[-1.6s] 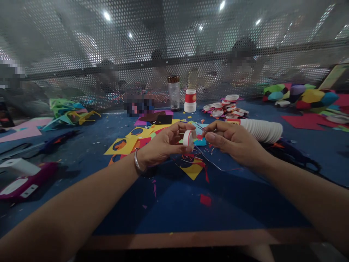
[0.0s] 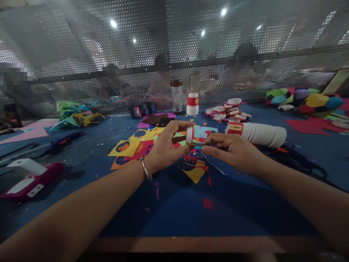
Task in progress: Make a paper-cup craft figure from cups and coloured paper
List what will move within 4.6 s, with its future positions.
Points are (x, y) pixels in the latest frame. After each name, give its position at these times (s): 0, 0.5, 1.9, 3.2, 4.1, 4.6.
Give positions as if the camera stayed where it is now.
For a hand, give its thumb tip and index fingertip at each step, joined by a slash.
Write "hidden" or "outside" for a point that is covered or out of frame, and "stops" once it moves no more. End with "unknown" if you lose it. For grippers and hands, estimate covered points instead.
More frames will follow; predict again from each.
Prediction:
white cut paper cup base: (190, 136) (188, 132) (190, 149) (193, 146) (196, 148) (196, 149)
small metal thread snips: (204, 143) (208, 140) (207, 135) (206, 137) (208, 141) (208, 141)
left hand: (197, 148)/(193, 128) (196, 145)/(188, 125) (196, 149)/(193, 151) (199, 143)/(198, 147) (201, 148)/(202, 150) (202, 149)/(200, 153)
right hand: (199, 149)/(204, 155) (200, 147)/(206, 153) (200, 142)/(208, 147) (202, 141)/(206, 149) (201, 146)/(211, 153) (202, 146)/(216, 153)

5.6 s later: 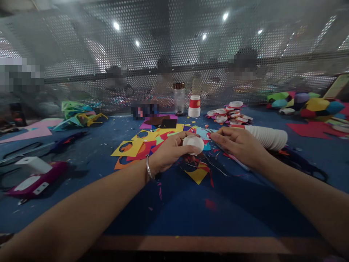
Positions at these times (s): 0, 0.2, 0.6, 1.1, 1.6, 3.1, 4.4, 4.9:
white cut paper cup base: (194, 145) (195, 167) (195, 170) stops
small metal thread snips: (212, 133) (212, 135) (210, 139) (211, 147) (211, 149) (213, 141) (216, 138) (216, 139)
dark purple paper sheet: hidden hidden (155, 164) (155, 164) (153, 162) (184, 129) (191, 133) (191, 133)
left hand: (201, 150)/(200, 141) (198, 150)/(196, 146) (174, 136)/(173, 138) (169, 134)/(169, 133) (159, 151)/(151, 146) (188, 130)/(183, 133) (192, 136)/(192, 133) (193, 135)/(191, 132)
right hand: (208, 134)/(221, 147) (206, 134)/(219, 147) (204, 143)/(217, 150) (203, 152)/(218, 155) (201, 151)/(219, 155) (204, 142)/(213, 154) (206, 140)/(216, 154) (208, 140)/(218, 155)

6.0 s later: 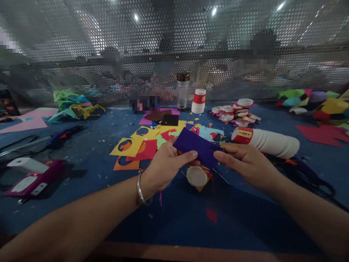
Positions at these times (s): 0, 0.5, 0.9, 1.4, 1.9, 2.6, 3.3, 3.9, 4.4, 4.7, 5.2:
small metal thread snips: (220, 148) (221, 148) (220, 148) (219, 148) (218, 147) (213, 151) (214, 153) (226, 141) (212, 159) (216, 158) (211, 163)
dark purple paper sheet: (197, 148) (198, 149) (198, 148) (199, 152) (205, 153) (212, 166) (215, 172) (194, 161) (208, 197) (201, 190) (203, 202)
left hand: (206, 152)/(199, 151) (207, 153)/(200, 152) (210, 155)/(200, 151) (210, 157)/(205, 153) (204, 145)/(198, 147) (209, 156)/(202, 163) (215, 160)/(205, 165) (192, 147)/(185, 152) (214, 178)/(201, 178) (209, 164)/(204, 167) (214, 171)/(200, 173)
right hand: (212, 152)/(232, 166) (211, 153)/(230, 166) (210, 153)/(227, 166) (207, 155)/(220, 167) (208, 154)/(212, 164) (205, 158)/(222, 170) (204, 157)/(213, 169) (213, 147)/(224, 156) (199, 169)/(211, 172) (203, 167)/(213, 171) (209, 174)/(210, 177)

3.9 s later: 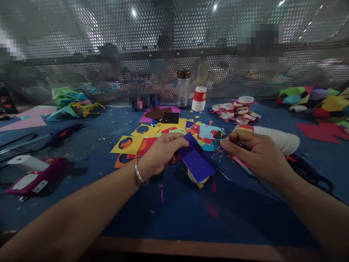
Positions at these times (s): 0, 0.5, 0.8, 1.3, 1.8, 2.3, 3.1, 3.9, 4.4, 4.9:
small metal thread snips: (227, 138) (213, 156) (217, 155) (212, 160) (218, 140) (217, 143) (214, 140) (214, 143) stops
dark purple paper sheet: (196, 158) (210, 193) (203, 186) (205, 198) (184, 170) (193, 163) stops
narrow purple paper strip: hidden hidden hidden hidden (218, 177) (204, 171) (203, 161) (210, 164) (216, 172) (211, 174)
left hand: (193, 145)/(186, 149) (216, 174)/(202, 175) (210, 161)/(205, 164) (216, 168)/(201, 169) (188, 148)/(179, 153) (184, 145)/(185, 134) (211, 159)/(197, 146) (217, 162)/(202, 156) (226, 170)/(205, 162) (213, 163)/(200, 163)
right hand: (214, 144)/(225, 153) (201, 165)/(212, 169) (205, 164)/(214, 168) (210, 171)/(211, 174) (212, 155)/(217, 159) (207, 152)/(214, 157) (209, 144)/(220, 160) (211, 143)/(224, 161) (208, 149)/(222, 163) (214, 143)/(222, 162)

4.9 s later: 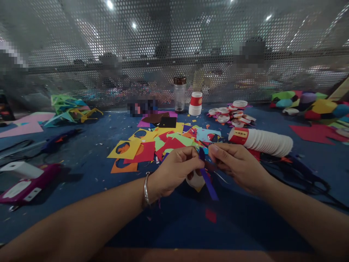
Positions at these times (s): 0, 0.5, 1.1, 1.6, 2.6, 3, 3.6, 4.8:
small metal thread snips: (209, 146) (209, 148) (208, 149) (209, 148) (217, 134) (215, 138) (210, 140) (210, 145)
narrow purple paper strip: (207, 177) (206, 165) (207, 165) (209, 169) (199, 145) (200, 163) (202, 160) (205, 162)
left hand: (209, 165)/(196, 166) (202, 160)/(204, 157) (209, 167)/(210, 165) (213, 167)/(204, 158) (195, 147)/(190, 143) (204, 157)/(201, 159) (209, 153)/(198, 154) (211, 157)/(200, 159)
right hand: (208, 145)/(218, 164) (208, 146)/(218, 162) (205, 149)/(219, 165) (206, 145)/(218, 161) (206, 141)/(210, 143) (202, 146)/(209, 149) (210, 139)/(215, 155) (210, 147)/(217, 162)

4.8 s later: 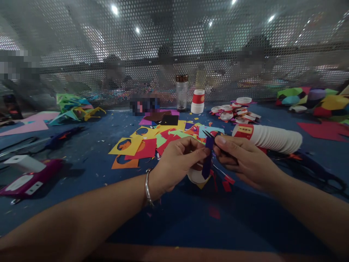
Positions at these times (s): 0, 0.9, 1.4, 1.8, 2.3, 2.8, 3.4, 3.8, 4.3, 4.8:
small metal thread snips: (214, 138) (213, 140) (212, 141) (211, 140) (211, 141) (215, 134) (220, 134) (217, 138) (211, 145) (208, 149)
narrow purple paper strip: (208, 156) (200, 153) (199, 156) (197, 155) (195, 157) (198, 157) (197, 139) (194, 137) (189, 134) (188, 133)
left hand: (214, 151)/(202, 153) (207, 149)/(201, 152) (208, 148)/(201, 151) (204, 146)/(198, 148) (204, 148)/(199, 151) (207, 151)/(201, 155) (204, 145)/(193, 138) (197, 136)/(195, 141) (198, 139)/(195, 140) (198, 136)/(194, 137)
right hand: (214, 138)/(221, 156) (215, 139)/(224, 159) (212, 142)/(225, 159) (214, 139)/(220, 158) (213, 141)/(226, 161) (217, 136)/(222, 152) (209, 145)/(214, 149) (205, 149)/(214, 152) (199, 154)/(212, 160) (205, 149)/(220, 162)

